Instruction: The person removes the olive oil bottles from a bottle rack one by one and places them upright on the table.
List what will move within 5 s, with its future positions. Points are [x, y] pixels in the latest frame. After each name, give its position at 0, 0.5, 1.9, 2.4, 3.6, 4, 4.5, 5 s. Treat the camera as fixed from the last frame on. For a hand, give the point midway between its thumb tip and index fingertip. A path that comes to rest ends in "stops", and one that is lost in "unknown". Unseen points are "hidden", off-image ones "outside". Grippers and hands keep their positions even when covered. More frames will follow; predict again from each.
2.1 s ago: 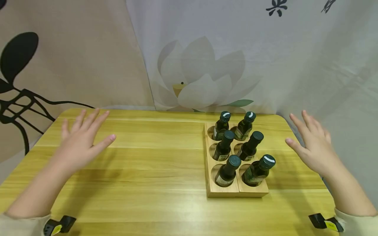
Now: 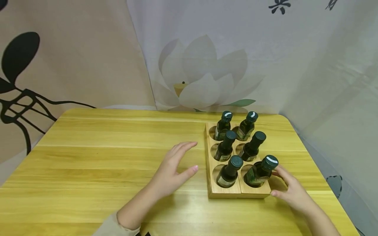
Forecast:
round dark olive oil bottle: [229, 173] [229, 173] [230, 173] [230, 171] [223, 159] [213, 145] [199, 128] [195, 118]
left hand: [194, 154] [213, 160] [234, 163] [233, 162] [225, 147] [214, 131] [199, 112] [195, 102]

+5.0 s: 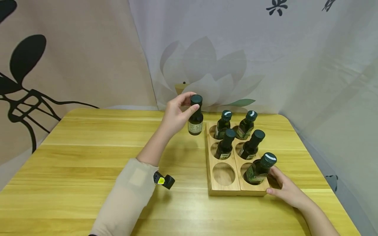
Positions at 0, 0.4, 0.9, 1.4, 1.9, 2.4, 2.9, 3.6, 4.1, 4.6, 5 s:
round dark olive oil bottle: [196, 116] [195, 116] [193, 122] [193, 128] stops
left hand: [195, 101] [193, 101] [192, 110] [191, 116] [191, 118] [191, 113] [208, 120] [226, 133] stops

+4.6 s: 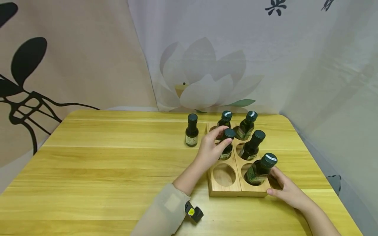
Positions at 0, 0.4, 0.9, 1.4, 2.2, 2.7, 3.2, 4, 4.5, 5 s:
round dark olive oil bottle: [226, 145] [226, 144] [227, 139] [220, 134] [189, 133] [173, 128] [169, 121] [171, 129] [172, 131] [172, 132]
left hand: [227, 135] [227, 133] [228, 128] [221, 121] [188, 118] [169, 113] [164, 105] [166, 115] stops

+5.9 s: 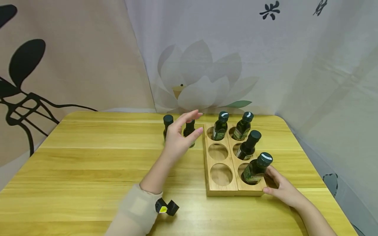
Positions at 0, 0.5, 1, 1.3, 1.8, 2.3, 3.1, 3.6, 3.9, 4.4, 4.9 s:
round dark olive oil bottle: [247, 146] [247, 146] [247, 146] [249, 147] [249, 146] [250, 146] [250, 142] [244, 138] [238, 140] [216, 137] [194, 137]
left hand: [197, 120] [230, 130] [244, 133] [250, 135] [252, 135] [252, 135] [254, 130] [247, 125] [242, 126] [216, 121] [193, 121]

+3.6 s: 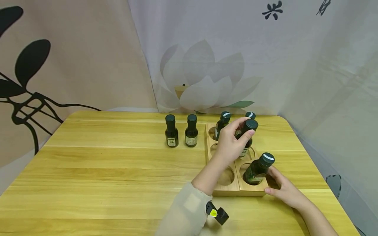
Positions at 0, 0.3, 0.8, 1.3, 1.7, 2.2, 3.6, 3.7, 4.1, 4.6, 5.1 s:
round dark olive oil bottle: [246, 138] [240, 140] [218, 137] [196, 138] [178, 137] [158, 133] [150, 125] [151, 127] [152, 130] stops
left hand: [249, 125] [243, 127] [218, 121] [194, 121] [174, 122] [153, 118] [143, 110] [144, 111] [145, 116] [145, 118] [140, 111]

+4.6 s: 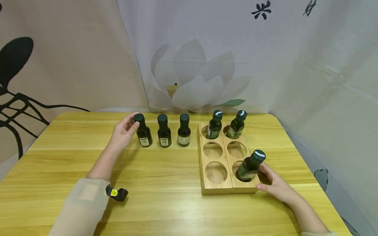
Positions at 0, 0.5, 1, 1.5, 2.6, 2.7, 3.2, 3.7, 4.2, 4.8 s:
square olive oil bottle with white-marked cap: [249, 167] [249, 167] [249, 167] [249, 167] [251, 167] [251, 166] [253, 164] [252, 158] [240, 150] [213, 144]
left hand: [137, 118] [131, 111] [165, 112] [227, 136] [259, 154] [260, 154] [261, 153] [259, 145] [247, 137] [216, 129]

